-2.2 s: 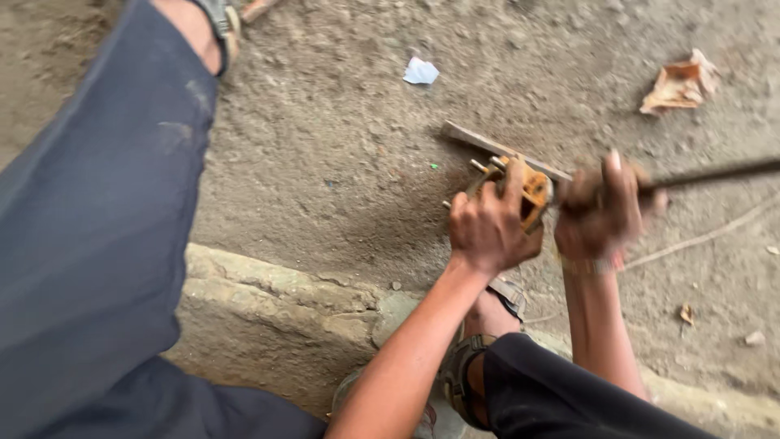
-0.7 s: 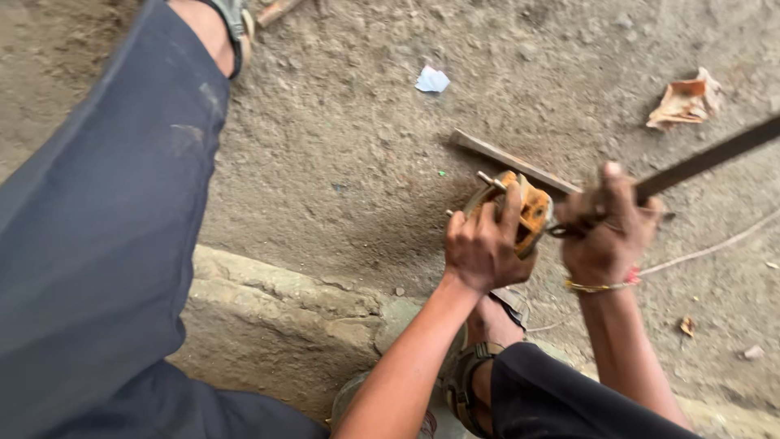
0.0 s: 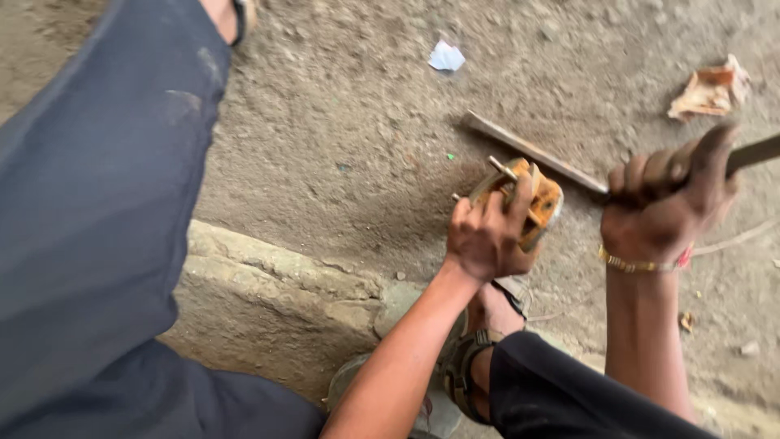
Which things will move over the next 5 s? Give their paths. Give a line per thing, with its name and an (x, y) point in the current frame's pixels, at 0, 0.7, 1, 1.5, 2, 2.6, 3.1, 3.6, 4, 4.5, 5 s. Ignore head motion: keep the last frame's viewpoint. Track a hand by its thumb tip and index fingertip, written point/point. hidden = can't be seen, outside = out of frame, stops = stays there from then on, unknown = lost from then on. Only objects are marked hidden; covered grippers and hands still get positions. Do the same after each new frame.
rusty orange pump housing with studs: (522, 200) (523, 199) (523, 199) (519, 199) (519, 200) (521, 197) (521, 198) (520, 197) (520, 194) (527, 189) (530, 179)
long flat metal saw blade: (731, 160) (722, 160) (719, 161) (656, 159) (677, 156) (663, 160) (717, 142) (667, 141) (665, 141) (688, 137) (680, 142)
left hand: (535, 225)/(521, 171) (536, 226)/(522, 170) (535, 227)/(521, 169) (532, 226)/(520, 171) (529, 227)/(520, 171) (537, 220)/(521, 166) (533, 223)/(518, 166) (528, 227)/(518, 169) (537, 223)/(521, 166) (554, 204)/(529, 151) (564, 200)/(532, 143)
right hand: (684, 159)/(644, 196) (683, 170)/(638, 200) (695, 165)/(643, 195) (645, 164)/(611, 197) (653, 168)/(615, 204) (657, 163)/(610, 200) (678, 148)/(632, 190) (652, 155)/(617, 184) (654, 150)/(618, 185) (660, 153)/(619, 185) (672, 151)/(623, 183)

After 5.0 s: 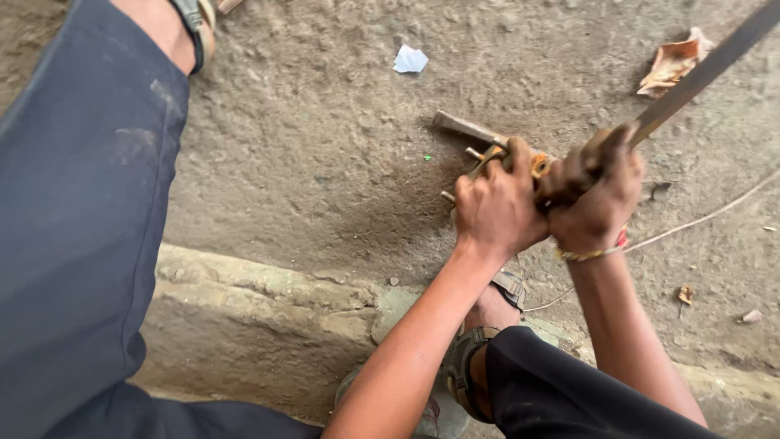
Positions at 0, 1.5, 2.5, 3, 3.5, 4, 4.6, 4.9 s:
rusty orange pump housing with studs: (512, 171) (523, 169) (515, 169) (457, 132) (471, 170) (483, 158) (466, 171) (455, 198)
long flat metal saw blade: (652, 119) (653, 147) outside hidden hidden hidden outside outside
left hand: (547, 188)/(509, 134) (495, 214)/(513, 131) (478, 205)/(517, 131) (476, 151)/(407, 91) (475, 170)/(490, 77) (486, 189)/(465, 146) (462, 202)/(451, 120) (444, 225)/(437, 152)
right hand: (645, 129)/(601, 166) (609, 159)/(578, 192) outside/(748, 376) (582, 281)/(551, 289) (489, 260)/(477, 266) (525, 270)/(515, 265) (648, 313)/(640, 294) (669, 317)/(663, 298)

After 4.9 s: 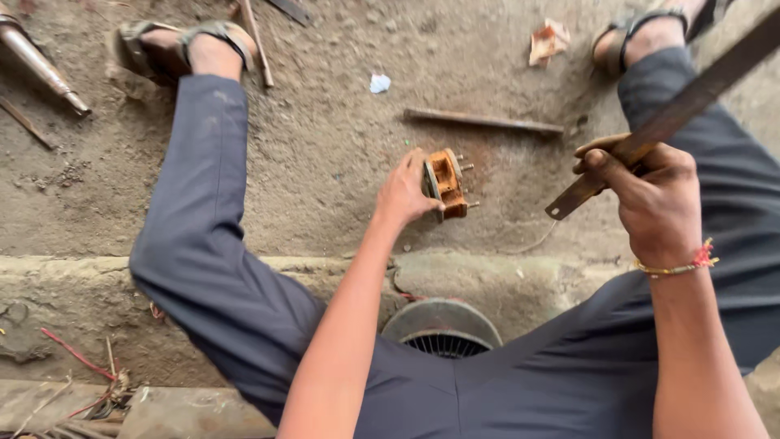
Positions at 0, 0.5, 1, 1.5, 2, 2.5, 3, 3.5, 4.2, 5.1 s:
rusty orange pump housing with studs: (445, 184) (446, 204) (446, 207) (438, 162) (427, 133) (426, 133) (425, 134) (427, 133) (432, 132) (438, 133)
long flat metal saw blade: (664, 122) (619, 111) (581, 137) (560, 189) (555, 195) (550, 201) (534, 212) (513, 211) (504, 208) (495, 212)
left hand: (443, 209)/(422, 154) (418, 214)/(413, 174) (441, 228)/(425, 173) (452, 199)/(424, 138) (433, 175)/(419, 127) (430, 173)/(419, 131) (419, 171)/(411, 122) (415, 170)/(410, 114) (416, 161)/(412, 109) (416, 158)/(418, 112)
right hand: (592, 157)/(586, 151) (569, 172)/(569, 166) (557, 193)/(562, 183) (554, 207)/(560, 192) (552, 213)/(555, 193) (548, 216)/(549, 199) (532, 225)/(526, 193) (519, 228)/(507, 183) (509, 224)/(502, 184) (498, 227)/(495, 191)

